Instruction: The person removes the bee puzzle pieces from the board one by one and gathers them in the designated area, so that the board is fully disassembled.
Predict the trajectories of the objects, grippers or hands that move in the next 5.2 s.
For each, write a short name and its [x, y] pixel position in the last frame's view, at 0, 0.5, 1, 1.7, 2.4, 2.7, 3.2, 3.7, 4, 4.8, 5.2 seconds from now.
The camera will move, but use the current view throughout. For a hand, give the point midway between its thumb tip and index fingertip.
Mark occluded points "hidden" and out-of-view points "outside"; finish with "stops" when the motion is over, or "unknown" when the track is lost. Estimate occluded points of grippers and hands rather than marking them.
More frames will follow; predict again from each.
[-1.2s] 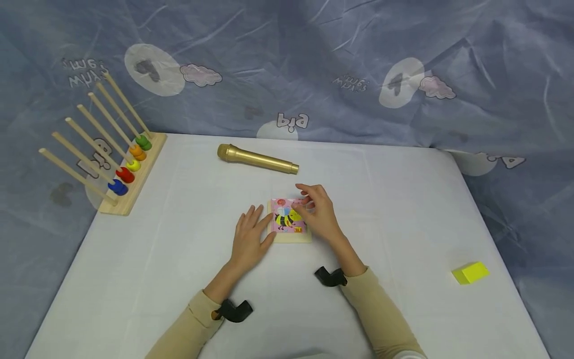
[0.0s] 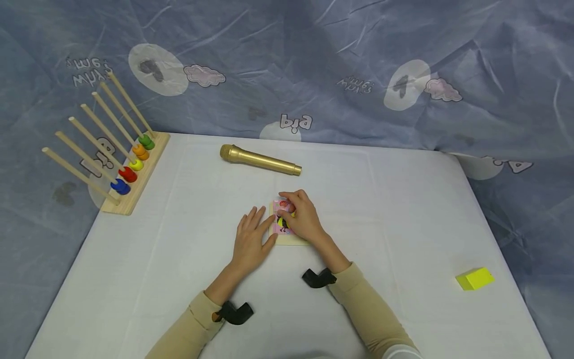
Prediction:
pink puzzle piece with red flower: [280, 206] [280, 205] [279, 206] [285, 201] [350, 191] stops
right hand: [285, 204] [286, 205] [286, 205] [295, 199] [360, 187] [362, 188] [363, 188] [363, 189] [363, 190] [361, 191] [364, 186]

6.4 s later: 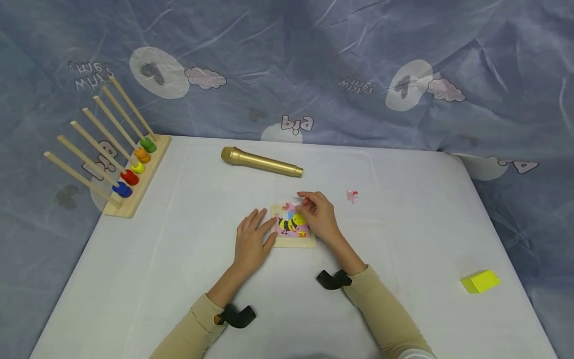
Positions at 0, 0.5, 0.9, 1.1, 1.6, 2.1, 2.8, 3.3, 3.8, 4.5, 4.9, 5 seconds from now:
pink edge puzzle piece: [291, 206] [292, 207] [292, 207] [292, 206] [293, 207] [294, 205] [359, 189] [367, 192] [365, 195] stops
right hand: [304, 201] [302, 205] [301, 207] [302, 207] [303, 206] [305, 204] [371, 187] [382, 189] [381, 190] [379, 194] stops

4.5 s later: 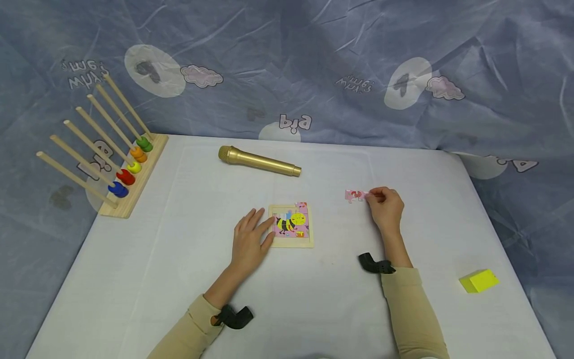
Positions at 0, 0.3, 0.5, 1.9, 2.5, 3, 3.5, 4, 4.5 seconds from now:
right hand: [377, 193] [376, 195] [376, 196] [376, 193] [341, 192] [313, 199] [309, 205] [307, 208] [312, 202]

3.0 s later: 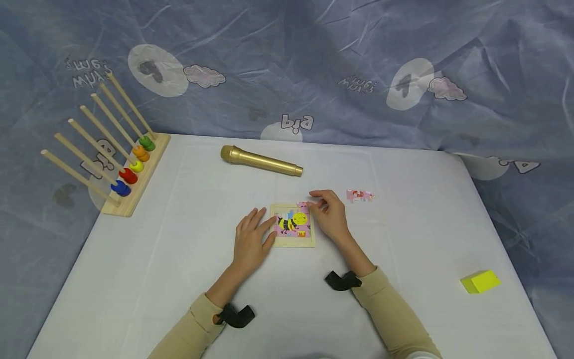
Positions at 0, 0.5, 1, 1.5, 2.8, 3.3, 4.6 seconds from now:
pink corner puzzle piece with yellow tab: [303, 207] [303, 206] [304, 207] [306, 204] [384, 194] [382, 196] [379, 197]
right hand: [315, 199] [311, 205] [309, 208] [314, 202] [396, 189] stops

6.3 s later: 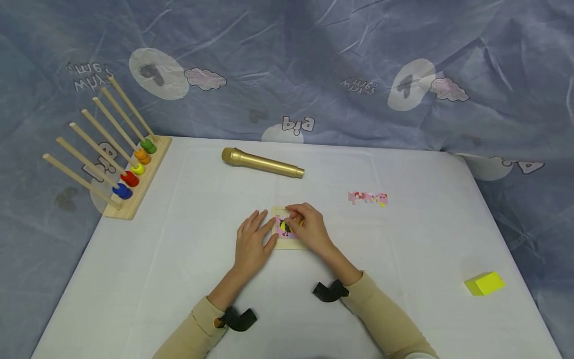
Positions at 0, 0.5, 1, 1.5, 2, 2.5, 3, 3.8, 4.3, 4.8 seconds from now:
puzzle piece with bee tail: [283, 220] [284, 220] [284, 219] [284, 220] [286, 217] [335, 205] [361, 205] [357, 208] stops
right hand: [292, 215] [290, 221] [291, 221] [291, 220] [296, 213] [345, 199] [375, 201] [368, 206] stops

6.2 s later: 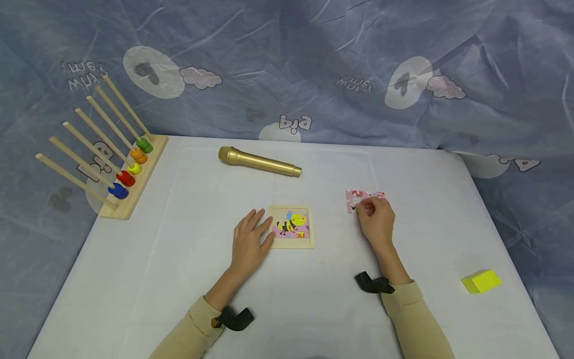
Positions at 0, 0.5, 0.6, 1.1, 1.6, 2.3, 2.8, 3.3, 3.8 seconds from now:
puzzle piece with blue bee wing: [291, 219] [291, 219] [291, 219] [291, 218] [292, 218] [291, 218] [291, 218] [292, 215] [319, 208]
right hand: [367, 204] [334, 205] [323, 207] [298, 214] [298, 216] [298, 220] [298, 220] [299, 214] [330, 206]

